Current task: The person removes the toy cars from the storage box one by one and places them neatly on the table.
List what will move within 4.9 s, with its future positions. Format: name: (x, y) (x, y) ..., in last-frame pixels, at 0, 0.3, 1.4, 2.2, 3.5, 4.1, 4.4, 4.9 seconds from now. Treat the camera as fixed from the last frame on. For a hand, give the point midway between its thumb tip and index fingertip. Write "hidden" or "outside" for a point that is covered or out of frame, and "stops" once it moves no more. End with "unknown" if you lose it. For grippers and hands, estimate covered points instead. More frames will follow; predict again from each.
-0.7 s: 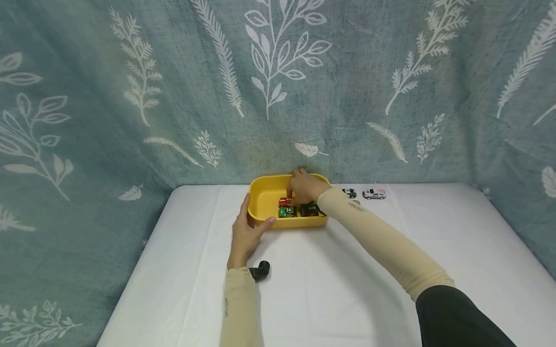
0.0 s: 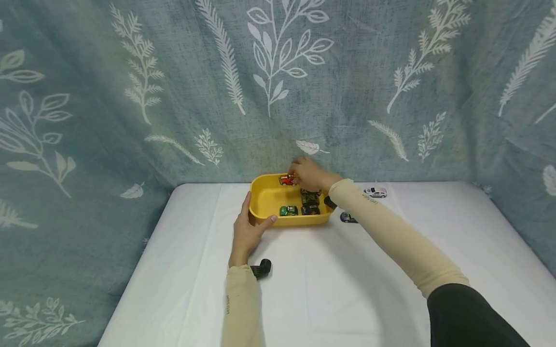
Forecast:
red toy car: (288, 179) (294, 169) (367, 172) (379, 197) (378, 202) stops
right hand: (297, 178) (302, 170) (374, 169) (386, 195) (363, 190) (301, 191) (297, 198) (293, 204)

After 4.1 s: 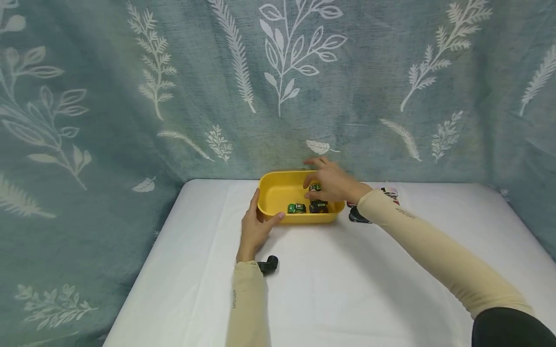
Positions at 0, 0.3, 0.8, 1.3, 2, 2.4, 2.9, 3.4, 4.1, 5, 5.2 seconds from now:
bright green toy car: (296, 208) (296, 208) (296, 208) (295, 208) (296, 208) (294, 203) (306, 186) (342, 190) (391, 204) (391, 216) (391, 216)
right hand: (310, 191) (306, 198) (302, 203) (304, 207) (305, 206) (306, 206) (315, 191) (350, 194) (399, 208) (397, 217) (398, 218)

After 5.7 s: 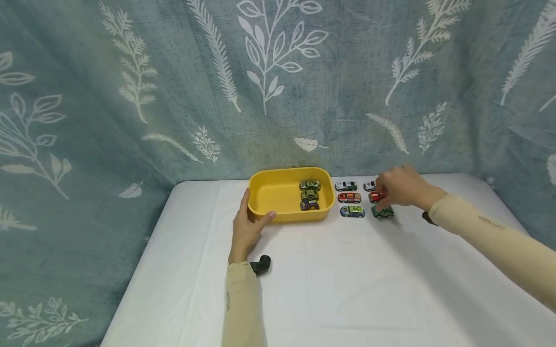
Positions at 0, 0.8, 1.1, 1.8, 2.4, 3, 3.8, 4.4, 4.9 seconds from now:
green and black toy race car: (310, 185) (310, 185) (308, 186) (308, 186) (305, 184) (310, 178) (373, 171) (403, 181) (405, 185)
right hand: (380, 202) (316, 179) (314, 182) (316, 184) (315, 178) (319, 175) (381, 169) (409, 179) (411, 182)

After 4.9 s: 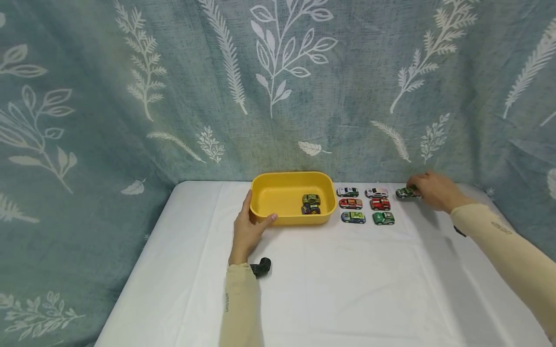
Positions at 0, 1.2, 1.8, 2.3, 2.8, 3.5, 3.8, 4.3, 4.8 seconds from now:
olive camouflage toy car: (311, 200) (311, 200) (311, 200) (311, 200) (310, 199) (312, 199) (312, 194) (325, 178) (376, 175)
right hand: (412, 190) (409, 190) (395, 182) (323, 185) (317, 194) (318, 196) (318, 191) (333, 176) (383, 175)

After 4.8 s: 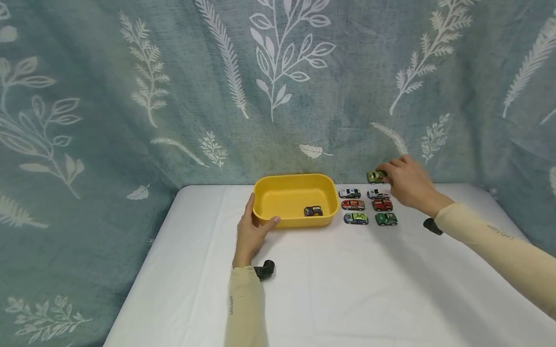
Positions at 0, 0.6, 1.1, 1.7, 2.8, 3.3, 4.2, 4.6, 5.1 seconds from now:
olive camouflage toy car: (377, 176) (418, 200) (412, 205) stops
dark blue toy car: (313, 211) (313, 211) (313, 211) (313, 211) (313, 211) (312, 210) (312, 210) (311, 203) (322, 197)
right hand: (384, 175) (422, 198) (417, 202) (416, 202) (327, 194) (318, 208) (318, 209) (316, 202) (328, 196)

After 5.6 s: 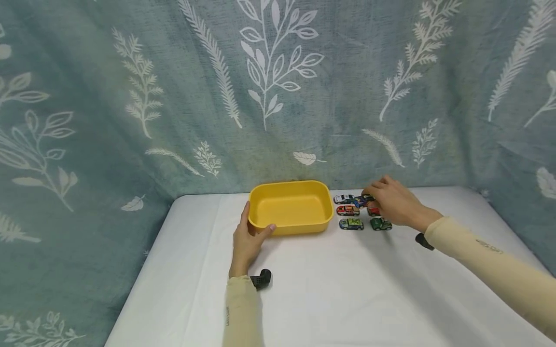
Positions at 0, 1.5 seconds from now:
dark blue toy car: (363, 200) (410, 222)
right hand: (369, 200) (414, 219)

